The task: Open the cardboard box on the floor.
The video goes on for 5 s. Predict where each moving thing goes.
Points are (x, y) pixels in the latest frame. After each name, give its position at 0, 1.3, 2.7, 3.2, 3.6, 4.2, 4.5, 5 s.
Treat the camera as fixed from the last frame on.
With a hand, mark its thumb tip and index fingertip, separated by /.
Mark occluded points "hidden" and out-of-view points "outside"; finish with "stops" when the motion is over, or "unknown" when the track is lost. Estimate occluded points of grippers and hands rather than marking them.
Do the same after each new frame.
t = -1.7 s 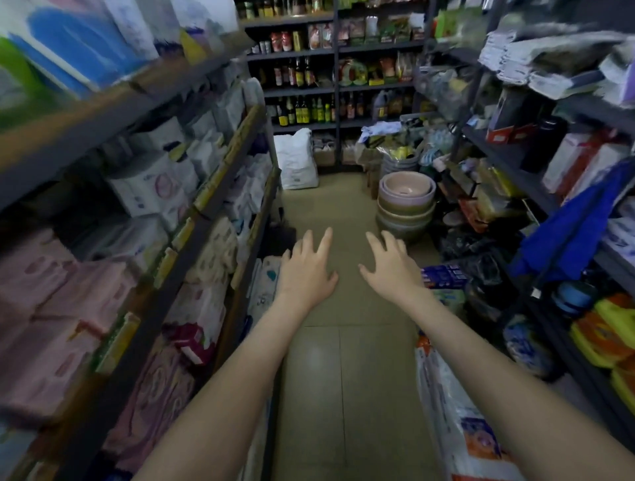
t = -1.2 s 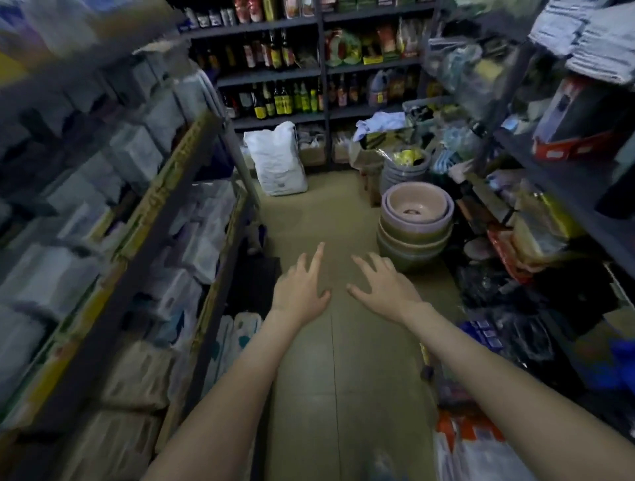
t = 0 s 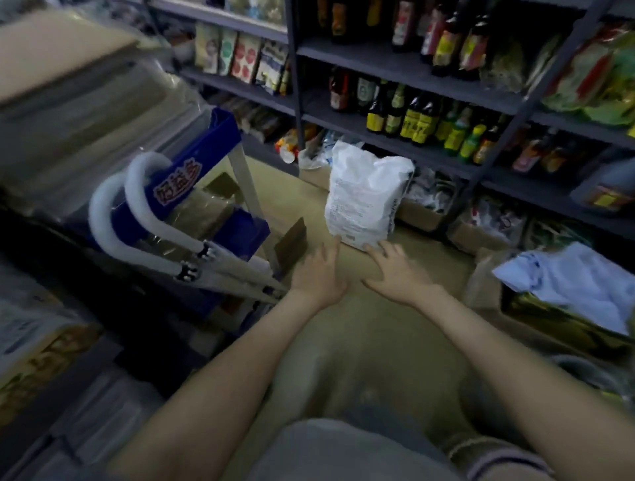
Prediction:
brown cardboard box with blue print: (289, 248) (289, 248) (289, 248) (289, 248) (289, 248) (289, 248) (289, 248) (253, 212)
left hand: (350, 277)/(335, 231) (289, 151)/(259, 144) (216, 135)/(197, 149) (239, 136)/(234, 153) (235, 143)/(231, 162) (256, 187)/(270, 204) (269, 212)/(284, 228) (269, 215)/(281, 229)
right hand: (362, 274)/(366, 239) (296, 133)/(275, 122) (218, 141)/(193, 149) (236, 141)/(217, 154) (228, 146)/(209, 159) (218, 176)/(204, 189) (220, 195)/(205, 205) (233, 200)/(227, 213)

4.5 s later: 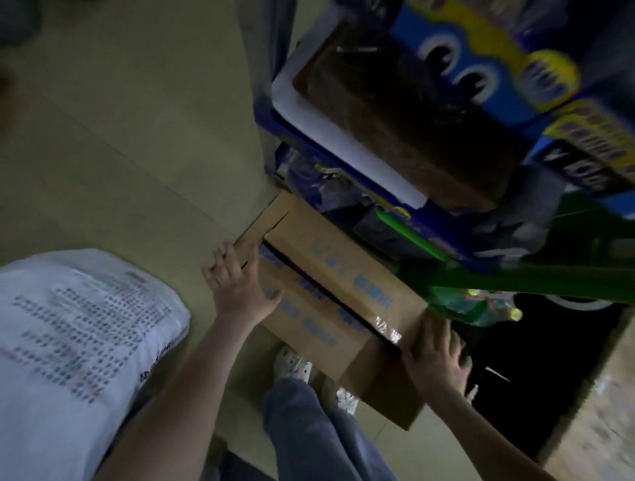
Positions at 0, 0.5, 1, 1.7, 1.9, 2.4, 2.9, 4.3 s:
brown cardboard box with blue print: (327, 300) (325, 300) (339, 302) (328, 298) (326, 294) (323, 298) (301, 321) (293, 318)
left hand: (284, 285)/(249, 238) (287, 286)/(259, 241) (316, 317)/(291, 274) (313, 312)/(299, 280) (295, 288)/(300, 269) (297, 289)/(256, 250) (266, 334)/(210, 322) (266, 309)/(241, 278)
right hand: (403, 342)/(431, 313) (370, 337)/(381, 304) (342, 325)/(343, 293) (358, 327)/(389, 303) (358, 324)/(390, 304) (350, 326)/(397, 308) (330, 332)/(367, 289) (323, 264)/(328, 274)

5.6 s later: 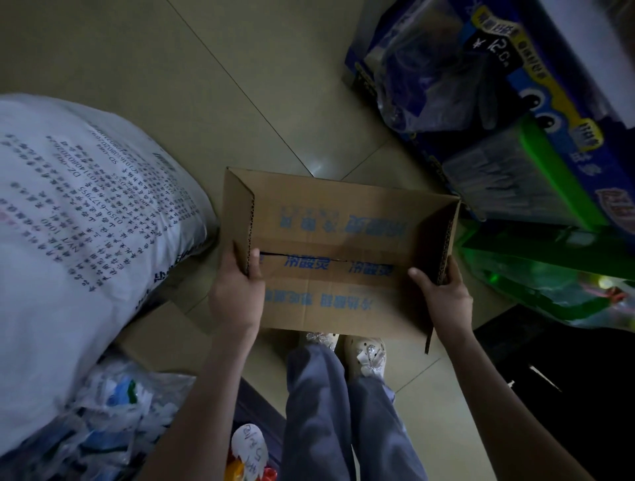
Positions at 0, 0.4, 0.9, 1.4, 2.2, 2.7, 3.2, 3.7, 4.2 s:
brown cardboard box with blue print: (339, 258) (336, 260) (337, 258) (338, 262) (343, 266) (349, 270) (344, 270) (341, 274) (355, 316)
left hand: (252, 249)/(234, 242) (270, 273)/(246, 223) (287, 278)/(258, 231) (278, 265)/(266, 229) (262, 285)/(246, 228) (238, 270)/(219, 247) (220, 258)/(198, 261) (207, 273)/(192, 285) (167, 311)/(152, 343)
right hand: (411, 267)/(445, 254) (424, 277)/(445, 253) (377, 287)/(429, 258) (403, 275)/(440, 256) (431, 303)/(452, 262) (463, 291)/(464, 276) (471, 283)/(485, 292) (480, 302)/(485, 298) (539, 343)/(541, 336)

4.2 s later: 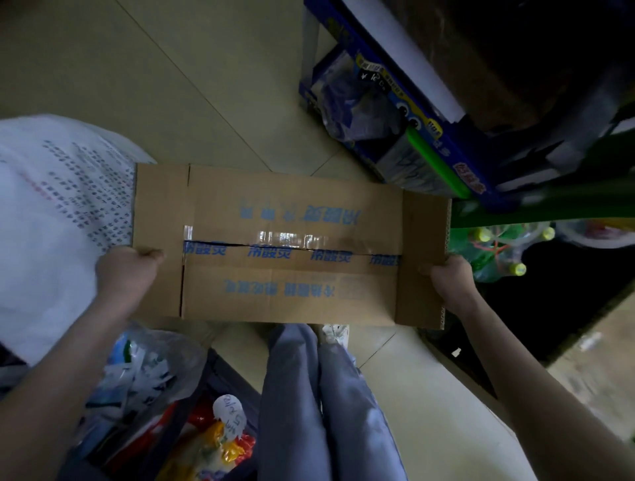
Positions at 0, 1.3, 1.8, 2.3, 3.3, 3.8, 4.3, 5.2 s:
brown cardboard box with blue print: (293, 248) outside outside outside outside outside outside outside
left hand: (163, 247)/(154, 266) outside outside outside outside outside outside outside
right hand: (420, 265)/(423, 262) outside outside outside outside outside outside outside

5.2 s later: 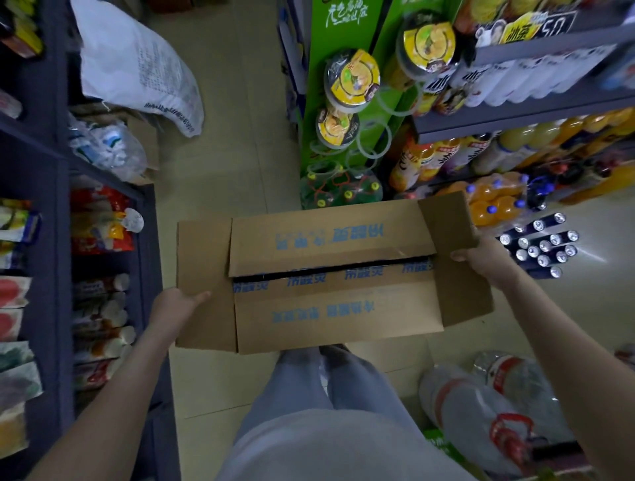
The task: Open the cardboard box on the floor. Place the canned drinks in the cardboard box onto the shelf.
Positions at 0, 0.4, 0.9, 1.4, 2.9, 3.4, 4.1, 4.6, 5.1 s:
brown cardboard box with blue print: (334, 276) (333, 278) (332, 276) (343, 273) (336, 272) (336, 273) (337, 271) (337, 272) (339, 295)
left hand: (212, 291)/(191, 301) (206, 292)/(180, 298) (205, 295)/(207, 255) (287, 294)/(251, 258) (314, 343)/(313, 289) (316, 347)/(314, 291) (323, 347)/(304, 281) (325, 309)/(295, 270) (317, 349)/(307, 346)
right hand: (451, 256)/(457, 244) (454, 256)/(460, 241) (450, 255)/(469, 212) (455, 262)/(468, 229) (416, 334)/(394, 285) (424, 352)/(391, 292) (432, 346)/(397, 282) (377, 291)/(375, 256) (385, 332)/(383, 313)

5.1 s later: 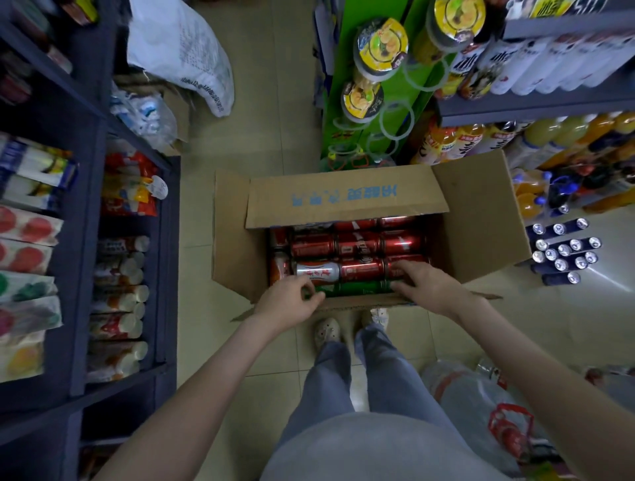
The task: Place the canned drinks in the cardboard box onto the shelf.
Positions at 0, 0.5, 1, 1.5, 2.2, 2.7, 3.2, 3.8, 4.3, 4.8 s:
brown cardboard box with blue print: (349, 243) (353, 261) (356, 247) (350, 225) (348, 243) stops
orange and silver drink can: (313, 227) (313, 227) (313, 227) (313, 227) (313, 227) (313, 227) (313, 227) (308, 226) (291, 243) (323, 239)
orange and silver drink can: (316, 271) (316, 271) (316, 271) (316, 271) (316, 271) (316, 271) (316, 271) (316, 271) (314, 281) (358, 249)
red cola can: (355, 224) (355, 224) (355, 224) (355, 224) (355, 224) (350, 224) (349, 243) (344, 218) (350, 219) (350, 219)
left hand: (323, 290)/(313, 290) (332, 343)/(308, 302) (336, 275)/(327, 244) (317, 219)/(322, 174) (328, 228)/(327, 187) (336, 241)/(335, 208) (348, 244)/(342, 212) (304, 225)/(298, 201) (297, 244)/(273, 235) (334, 234)/(324, 233)
right hand: (390, 282)/(390, 268) (391, 322)/(393, 296) (400, 264)/(395, 242) (397, 181)/(390, 135) (353, 224)/(353, 196) (350, 229)/(355, 203) (354, 252)/(352, 222) (338, 229)/(340, 200) (328, 288)/(320, 260) (366, 266)/(362, 232)

